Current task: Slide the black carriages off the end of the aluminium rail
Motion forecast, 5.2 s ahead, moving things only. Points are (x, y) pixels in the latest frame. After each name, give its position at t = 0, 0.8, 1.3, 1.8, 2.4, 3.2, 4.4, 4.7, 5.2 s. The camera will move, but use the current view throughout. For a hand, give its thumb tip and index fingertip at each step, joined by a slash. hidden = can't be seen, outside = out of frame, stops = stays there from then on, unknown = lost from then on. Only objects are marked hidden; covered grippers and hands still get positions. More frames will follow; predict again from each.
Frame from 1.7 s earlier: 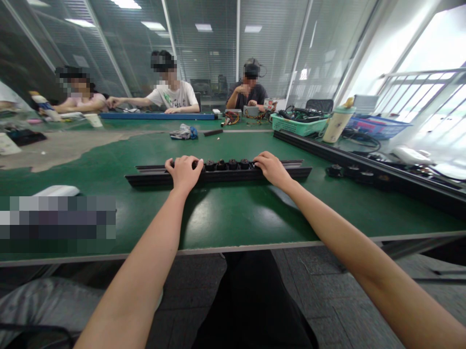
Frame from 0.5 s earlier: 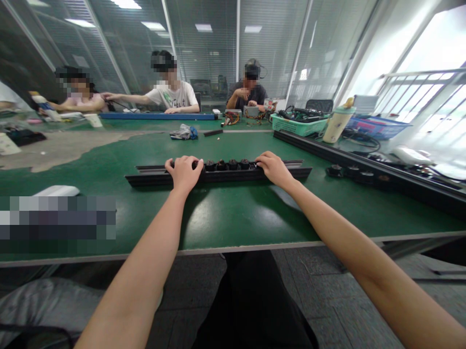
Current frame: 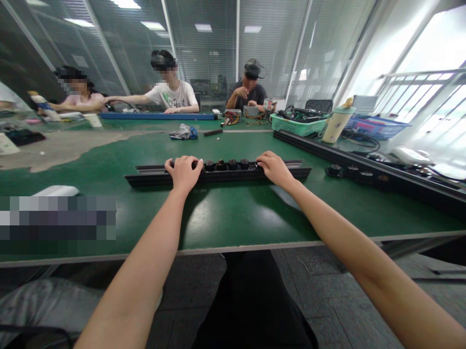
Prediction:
black wheeled carriage: (259, 165) (261, 165) (262, 164) (263, 164) (265, 163) (267, 163) stops
right hand: (259, 163)/(253, 165) (260, 163)/(253, 165) (262, 163)/(255, 165) (263, 162)/(256, 164) (266, 162)/(258, 164) (268, 162)/(260, 164) (267, 162)/(261, 164) stops

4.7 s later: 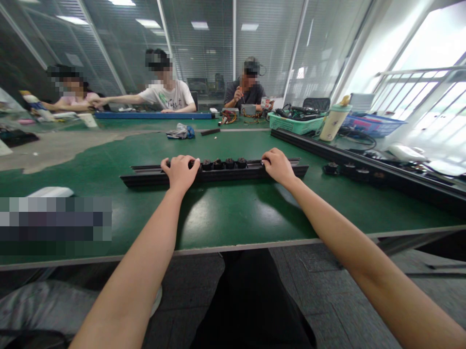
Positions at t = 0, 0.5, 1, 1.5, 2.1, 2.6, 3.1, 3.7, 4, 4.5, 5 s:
right hand: (265, 161)/(260, 163) (267, 161)/(262, 163) (268, 160)/(264, 163) (268, 161)/(263, 162) (268, 161)/(262, 164) (270, 161)/(263, 164) (272, 161)/(265, 164) (274, 161)/(266, 163) (274, 160)/(267, 163) stops

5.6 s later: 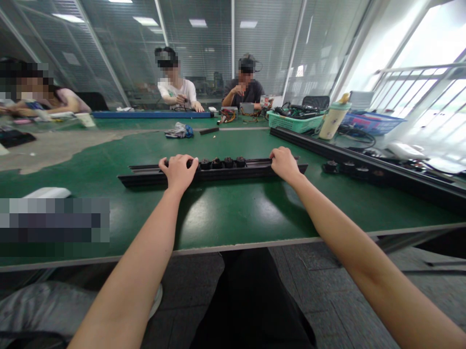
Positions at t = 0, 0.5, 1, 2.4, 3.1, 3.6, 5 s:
right hand: (276, 159)/(269, 159) (278, 159)/(271, 160) (279, 159)/(272, 157) (280, 160)/(275, 158) (281, 161)/(275, 159) (282, 160)/(278, 158) (284, 160)/(279, 157)

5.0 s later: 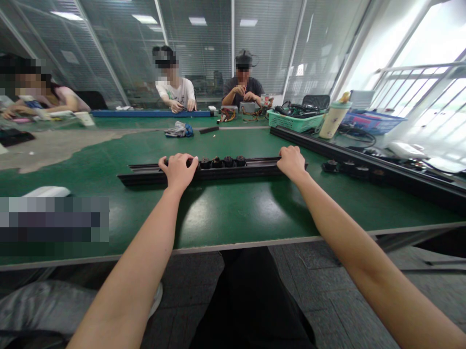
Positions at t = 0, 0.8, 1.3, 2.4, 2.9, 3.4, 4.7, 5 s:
right hand: (284, 159)/(279, 157) (285, 159)/(281, 156) (286, 159)/(282, 156) (289, 159)/(286, 155) (289, 159)/(286, 155) (289, 159)/(286, 155) (293, 158)/(289, 155) (293, 158)/(291, 154)

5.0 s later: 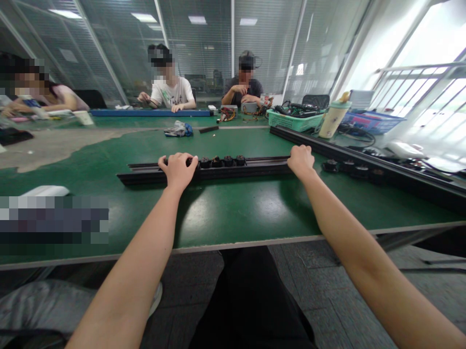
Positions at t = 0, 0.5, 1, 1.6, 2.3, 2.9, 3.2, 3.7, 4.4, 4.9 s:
right hand: (293, 157)/(290, 154) (295, 157)/(292, 154) (297, 157)/(294, 154) (299, 157)/(297, 154) (302, 157)/(299, 154) (310, 158)/(307, 155) (323, 159)/(320, 157) (241, 160)/(234, 156) (237, 163)/(228, 161) (238, 162)/(228, 160)

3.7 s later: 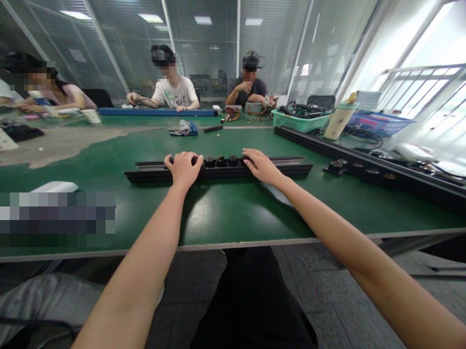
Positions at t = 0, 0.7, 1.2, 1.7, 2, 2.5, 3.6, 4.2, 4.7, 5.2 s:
black wheeled carriage: (246, 160) (244, 161) (246, 161) (246, 161) (246, 161) (248, 161) (253, 161) (255, 161) stops
right hand: (247, 160)/(239, 155) (243, 162)/(233, 160) (243, 161)/(234, 159) (246, 161)/(236, 160) (246, 161)/(236, 160) (248, 161)/(237, 160) (253, 161)/(243, 160) (254, 161)/(244, 160) stops

